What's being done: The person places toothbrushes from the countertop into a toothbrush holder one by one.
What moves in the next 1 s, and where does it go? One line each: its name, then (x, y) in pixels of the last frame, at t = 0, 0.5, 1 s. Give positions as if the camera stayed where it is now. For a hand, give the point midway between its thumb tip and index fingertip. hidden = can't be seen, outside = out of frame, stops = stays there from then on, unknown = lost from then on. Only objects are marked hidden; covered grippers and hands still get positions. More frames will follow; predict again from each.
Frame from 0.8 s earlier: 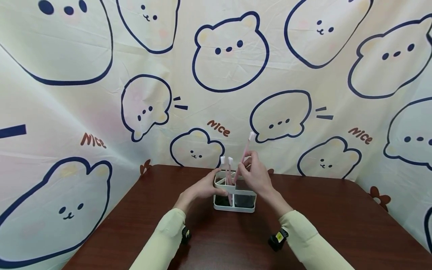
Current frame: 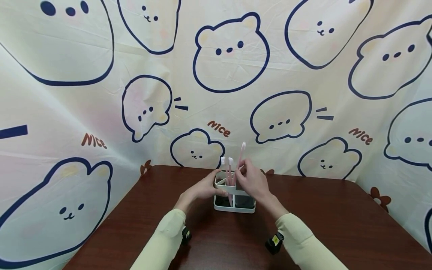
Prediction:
pink toothbrush: (239, 167) (236, 176) (234, 181)
right hand: (232, 168) (230, 177) (230, 182)

